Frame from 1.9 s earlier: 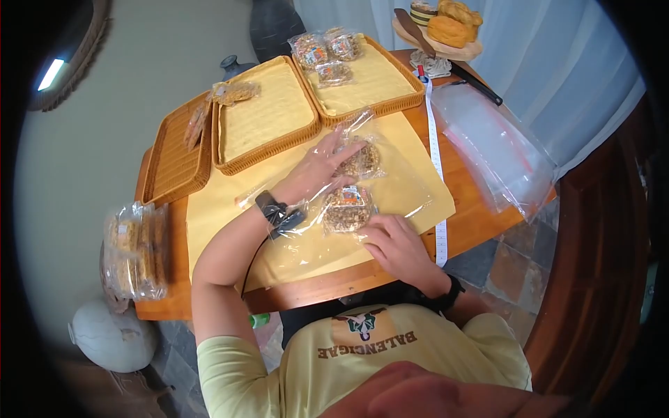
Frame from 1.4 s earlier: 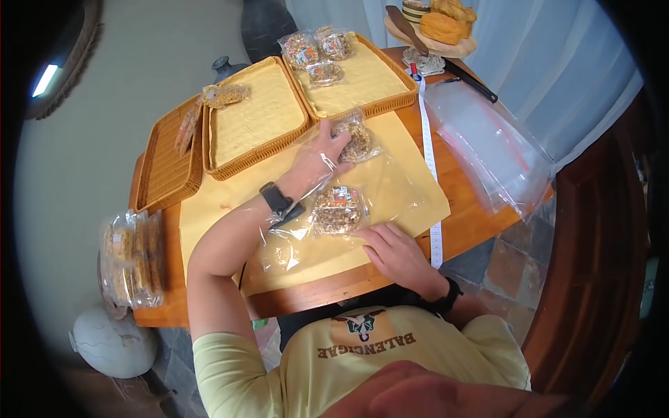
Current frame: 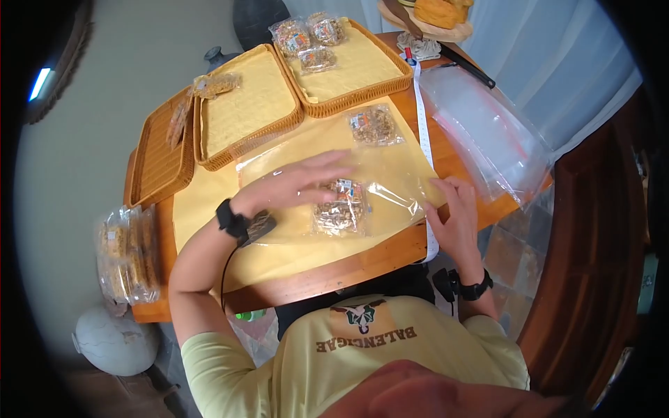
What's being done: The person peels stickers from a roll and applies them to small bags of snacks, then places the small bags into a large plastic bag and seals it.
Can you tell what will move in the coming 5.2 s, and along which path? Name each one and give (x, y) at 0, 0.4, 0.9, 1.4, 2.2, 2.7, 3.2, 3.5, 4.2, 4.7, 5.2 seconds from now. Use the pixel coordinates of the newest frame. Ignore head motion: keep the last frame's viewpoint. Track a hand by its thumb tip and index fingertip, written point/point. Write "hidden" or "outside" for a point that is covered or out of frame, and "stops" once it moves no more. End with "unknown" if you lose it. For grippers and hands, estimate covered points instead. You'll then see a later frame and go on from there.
large clear plastic bag: (334, 183) (334, 182) (338, 185) (340, 179) (313, 187) (307, 188) (307, 188) (314, 191) (340, 184) (346, 189) (352, 192)
round grain snack packet: (340, 206) (351, 194) (369, 187) (395, 160) stops
pink-label brown snack packet: (179, 120) (179, 120) (179, 120) (179, 120) (179, 120) (183, 110) (168, 121) (204, 216) (335, 193) (365, 208) (389, 212)
left hand: (334, 204)/(355, 170) (331, 225)/(359, 188) (351, 215)/(377, 191) (367, 173)/(398, 157) (241, 234)/(258, 226) (186, 125)/(178, 123) (162, 125)/(161, 127) (173, 200)/(177, 208) (297, 198)/(296, 198) (315, 222)/(327, 201) (354, 223)/(389, 215)
right hand: (430, 206)/(431, 185) (339, 271)/(323, 252) (348, 251)/(343, 246) (348, 255)/(343, 252) (267, 263)/(275, 250) (276, 255)/(292, 251) (275, 259)/(289, 255) (273, 257)/(285, 253) (274, 271)/(290, 261) (287, 275)/(298, 269) (296, 282)/(304, 273)

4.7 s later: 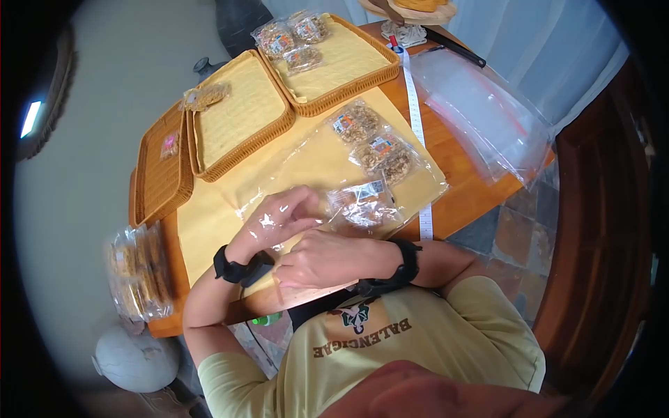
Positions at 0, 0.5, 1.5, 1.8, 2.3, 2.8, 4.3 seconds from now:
large clear plastic bag: (340, 188) (346, 191) (374, 201) (358, 199) (351, 197) (333, 200) (326, 183)
round grain snack packet: (385, 159) (385, 159) (409, 163) (379, 144) (393, 146) (387, 145) (387, 145)
pink-label brown snack packet: (362, 205) (386, 206) (436, 201) (412, 167) (426, 177) (421, 174) (421, 174)
left hand: (314, 224)/(323, 201) (353, 220)/(387, 210) (402, 205)/(437, 191) (373, 175)/(403, 149) (384, 189)/(417, 174) (350, 196)/(381, 186) (160, 129)/(156, 126)
right hand: (289, 279)/(300, 272) (299, 286)/(306, 276) (301, 305)/(311, 294) (308, 285)/(315, 279) (309, 295)/(319, 285) (306, 289)/(320, 271) (302, 278)/(314, 268)

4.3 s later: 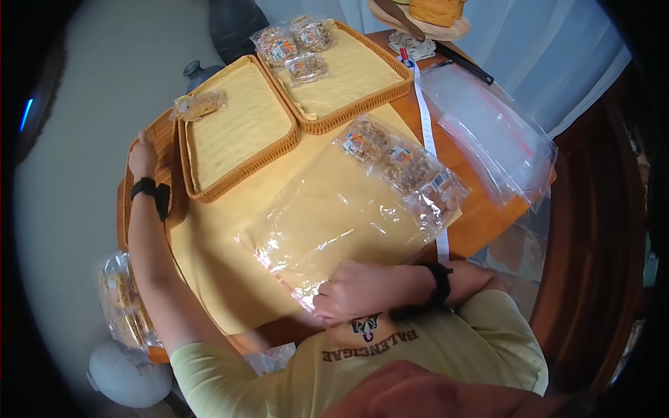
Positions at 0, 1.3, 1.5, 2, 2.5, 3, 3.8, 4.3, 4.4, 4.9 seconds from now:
large clear plastic bag: (350, 214) (371, 227) (369, 225) (354, 234) (351, 222) (350, 211) (341, 241) (361, 238) (360, 236) (348, 246)
yellow crispy snack packet: (207, 103) (207, 103) (207, 103) (207, 103) (210, 102) (216, 100) (257, 310) (351, 219) (359, 210) (355, 214)
left hand: (150, 140)/(145, 137) (377, 262)/(390, 245) (373, 264)/(390, 243) (247, 265)/(257, 259) (208, 113)/(208, 87) (209, 106)/(207, 96) (242, 323)/(238, 299) (335, 225)/(343, 211) (342, 217)/(348, 200) (315, 251)/(306, 216)
right hand: (323, 312)/(336, 301) (337, 322)/(342, 312) (335, 324)/(344, 313) (340, 332)/(345, 315) (343, 321)/(355, 307) (344, 318)/(360, 305) (346, 322)/(348, 315) (342, 333)/(349, 321) stops

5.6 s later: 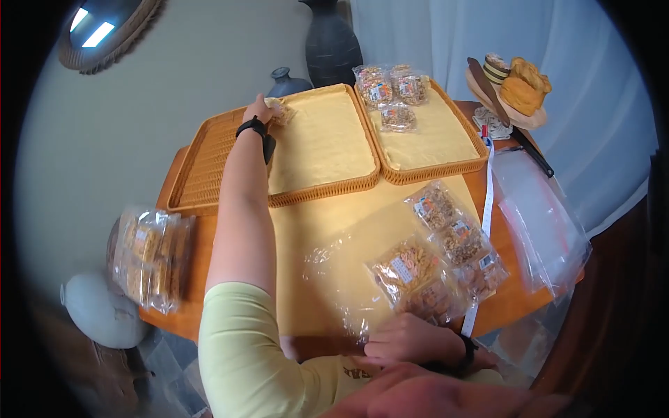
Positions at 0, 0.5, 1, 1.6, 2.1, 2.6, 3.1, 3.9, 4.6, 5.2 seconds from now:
large clear plastic bag: (402, 266) (410, 260) (409, 263) (398, 297) (409, 307) (417, 297) (421, 296) (396, 315) (391, 300) (355, 318)
round grain snack packet: (434, 207) (434, 207) (434, 207) (434, 207) (434, 207) (434, 207) (434, 207) (430, 215) (415, 209) (323, 237)
round grain snack packet: (460, 241) (460, 241) (460, 241) (460, 241) (460, 241) (460, 241) (460, 241) (458, 248) (448, 235) (369, 238)
pink-label brown snack packet: (482, 276) (482, 276) (482, 276) (482, 276) (482, 276) (482, 276) (482, 276) (479, 284) (474, 266) (412, 246)
pink-label brown snack packet: (434, 301) (434, 301) (434, 301) (434, 301) (434, 301) (434, 301) (434, 301) (426, 316) (428, 302) (404, 308)
yellow crispy snack packet: (406, 268) (406, 268) (406, 268) (406, 268) (406, 268) (406, 268) (406, 268) (408, 275) (399, 270) (357, 301)
yellow crispy snack packet: (278, 111) (293, 114) (282, 104) (257, 235) (351, 268) (383, 231) (391, 240) (383, 257) (374, 245) (311, 298)
left hand: (275, 107)/(263, 99) (291, 115)/(283, 107) (291, 120)/(286, 107) (226, 241)/(231, 213) (326, 276)/(328, 260) (370, 242)/(364, 237) (368, 289)/(395, 266) (312, 304)/(324, 296) (311, 270)/(318, 257) (280, 370)/(294, 341)
right hand: (367, 360)/(385, 353) (373, 359)/(379, 354) (366, 357)/(387, 352) (365, 363)/(376, 358) (362, 368)/(369, 361) (362, 369)/(372, 361) (367, 372)/(375, 363) (398, 382)/(392, 344) (395, 350)/(393, 330) (414, 357)/(403, 345)

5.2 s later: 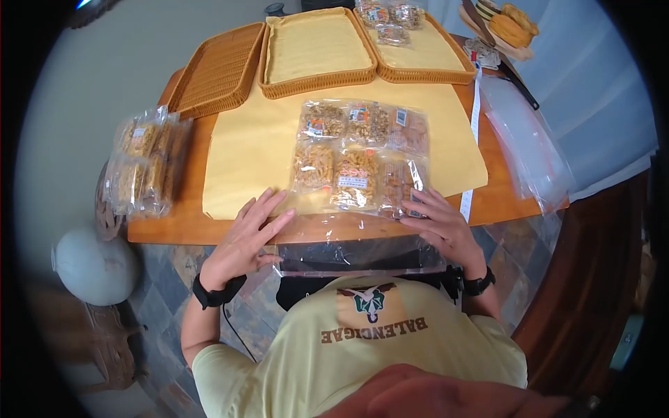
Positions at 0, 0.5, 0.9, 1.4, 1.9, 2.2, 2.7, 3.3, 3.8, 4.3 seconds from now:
large clear plastic bag: (361, 176) (361, 173) (363, 156) (365, 149) (359, 150) (358, 144) (359, 130) (346, 157) stops
round grain snack packet: (323, 120) (321, 120) (321, 120) (321, 120) (321, 120) (321, 116) (303, 182) (301, 182) stops
round grain snack packet: (367, 122) (366, 119) (366, 119) (366, 119) (366, 119) (365, 116) (368, 186) (350, 181) stops
pink-label brown snack packet: (408, 131) (407, 125) (407, 125) (407, 125) (407, 125) (403, 120) (424, 182) (395, 185) (397, 179) (397, 179)
pink-label brown snack packet: (403, 185) (407, 181) (407, 181) (407, 181) (407, 181) (407, 171) (438, 120) (387, 125) stops
yellow crispy snack packet: (356, 179) (359, 174) (359, 174) (359, 174) (359, 174) (358, 169) (363, 120) (342, 124) stops
yellow crispy snack packet: (314, 165) (315, 168) (315, 168) (315, 168) (315, 168) (310, 167) (294, 121) (301, 127) stops
white sticker strip: (466, 203) (466, 203) (466, 203) (466, 203) (466, 203) (466, 203) (466, 203) (466, 203) (466, 203) (442, 231)
left hand: (276, 259)/(295, 209) (294, 227)/(301, 216) (294, 156)/(292, 173) (302, 161)/(301, 148) (295, 178)/(325, 158) (306, 167)/(325, 147) (274, 106)/(270, 86) (292, 118)/(277, 99) (304, 205)/(313, 183) (410, 282)/(421, 255)
right hand: (417, 236)/(406, 218) (420, 234)/(416, 225) (433, 178)/(435, 192) (433, 167)/(441, 164) (444, 186)/(417, 162) (439, 184)/(412, 159) (464, 110)/(450, 108) (417, 120)/(421, 133) (463, 244)/(460, 234) (434, 249)/(422, 245)

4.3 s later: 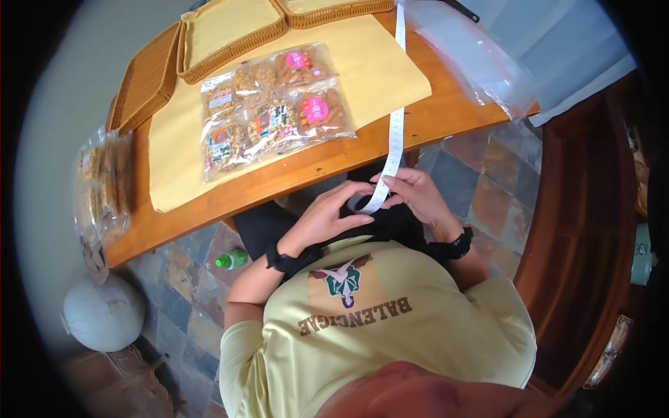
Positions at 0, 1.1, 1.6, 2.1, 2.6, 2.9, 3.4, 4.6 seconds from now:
white sticker strip: (393, 157) (386, 161) (383, 158) (382, 162) (390, 165) (344, 183) (394, 124) (394, 124)
small white sticker: hidden hidden hidden (365, 194) (382, 179) (328, 146) (287, 164) (250, 123)
left hand: (369, 221)/(372, 188) (357, 206)/(361, 204) (359, 205)/(365, 202) (360, 200)/(368, 194) (357, 221)/(364, 196) (323, 218)/(330, 197) (273, 179)/(267, 162) (241, 121)/(244, 127)
right hand: (386, 177)/(373, 177) (376, 206)/(371, 195) (372, 203)/(370, 192) (372, 197)/(370, 188) (391, 180)/(390, 174) (343, 144)/(339, 138) (287, 156)/(287, 164) (329, 193)/(325, 206)

